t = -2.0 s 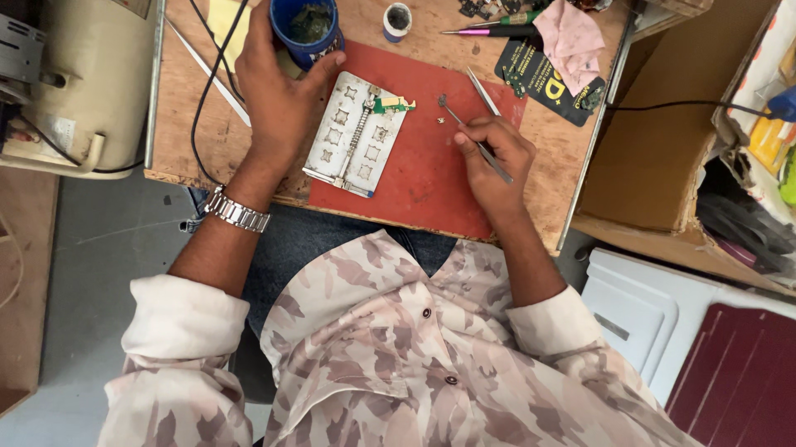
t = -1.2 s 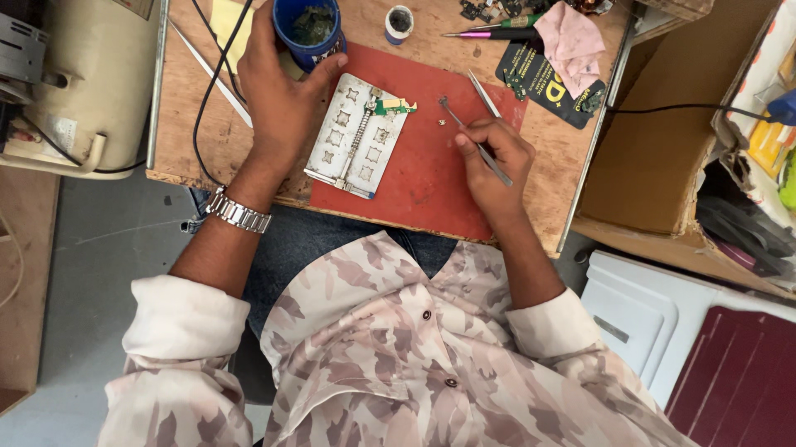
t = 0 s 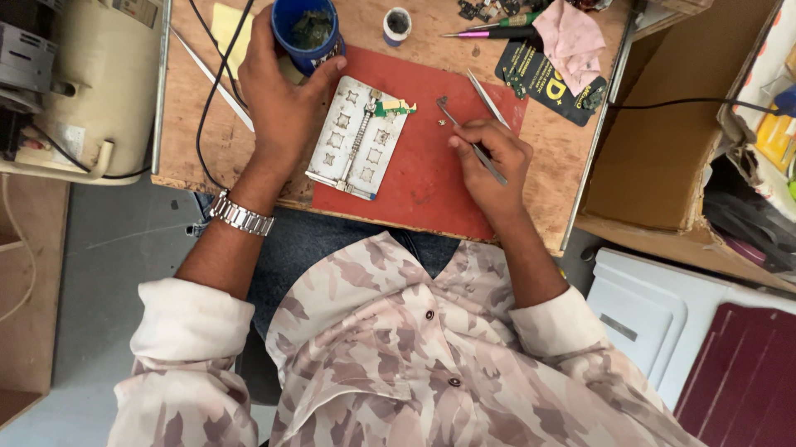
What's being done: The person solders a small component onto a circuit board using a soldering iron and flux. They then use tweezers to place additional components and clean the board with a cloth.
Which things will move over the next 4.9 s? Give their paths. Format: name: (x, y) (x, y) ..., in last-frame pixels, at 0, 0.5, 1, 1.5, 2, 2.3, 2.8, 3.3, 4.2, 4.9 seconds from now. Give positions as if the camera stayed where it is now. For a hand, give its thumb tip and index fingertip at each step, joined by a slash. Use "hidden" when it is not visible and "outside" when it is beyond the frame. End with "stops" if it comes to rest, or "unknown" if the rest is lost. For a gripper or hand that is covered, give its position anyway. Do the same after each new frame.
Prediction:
silver metal tweezers: (475, 147) (478, 148) (490, 142) (508, 134) (491, 141) (486, 139) (486, 141) (485, 140) (488, 142) (580, 90)
left hand: (345, 62)/(290, 9) (345, 62)/(291, 10) (344, 61)/(290, 9) (347, 63)/(291, 9) (340, 61)/(287, 11) (337, 58)/(285, 11) (339, 59)/(287, 9) (341, 60)/(287, 10) (342, 59)/(287, 9) (338, 56)/(268, 4)
right hand: (453, 136)/(462, 134) (455, 137)/(462, 134) (471, 131)/(476, 131) (504, 116)/(502, 130) (470, 128)/(479, 133) (465, 128)/(477, 134) (467, 131)/(478, 134) (466, 130)/(477, 134) (468, 130)/(479, 134) (564, 84)/(575, 68)

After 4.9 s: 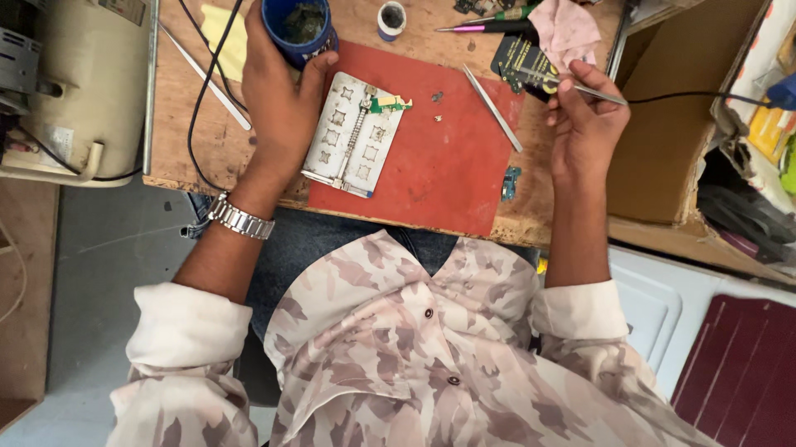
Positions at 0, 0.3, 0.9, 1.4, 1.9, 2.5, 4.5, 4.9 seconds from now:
silver metal tweezers: (578, 87) (558, 80) stops
blue corded soldering iron: hidden hidden hidden (449, 163) (592, 148) (511, 104) hidden hidden
right hand: (562, 81)/(574, 65) (561, 97)/(608, 88) (481, 161)/(507, 133) (442, 203)/(464, 189) (598, 153)/(608, 152) (493, 103)/(513, 86) unknown

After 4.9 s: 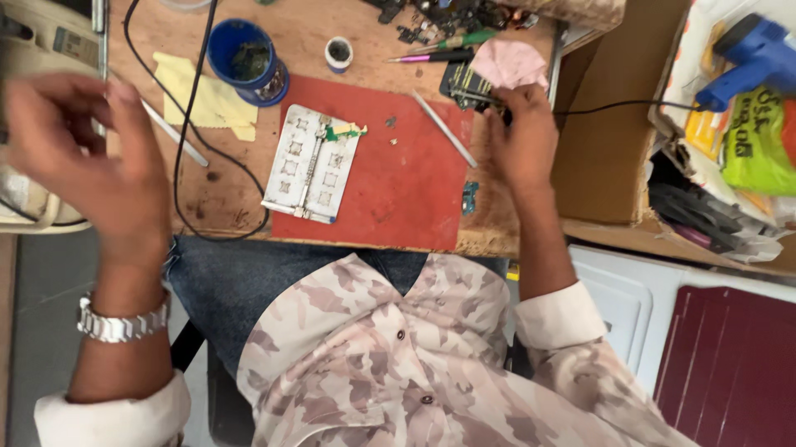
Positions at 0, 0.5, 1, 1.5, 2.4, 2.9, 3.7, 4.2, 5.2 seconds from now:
silver metal tweezers: (475, 97) (485, 114) (470, 123) (568, 149) (473, 165) (475, 176) (465, 184) (538, 198) (456, 218)
blue plastic jar: (247, 62) (247, 62) (247, 62) (247, 62) (247, 62) (247, 62) (247, 62) (247, 62) (299, 128)
pink cloth: (511, 63) (511, 63) (511, 63) (525, 83) (469, 164) (453, 126) (485, 181) (480, 118) (488, 136)
left hand: (137, 95)/(121, 98) (269, 118)/(215, 98) (317, 104)/(273, 80) (502, 65)/(502, 51) (448, 175)/(452, 162) (416, 105)/(410, 111) (447, 169)/(423, 141) (458, 103)/(466, 63) (333, 134)/(276, 93)
right hand: (492, 109)/(497, 93) (486, 118)/(483, 119) (475, 151)/(462, 150) (555, 166)/(544, 161) (453, 188)/(467, 176) (457, 201)/(469, 187) (462, 209)/(487, 195) (545, 180)/(539, 167) (429, 215)/(441, 218)

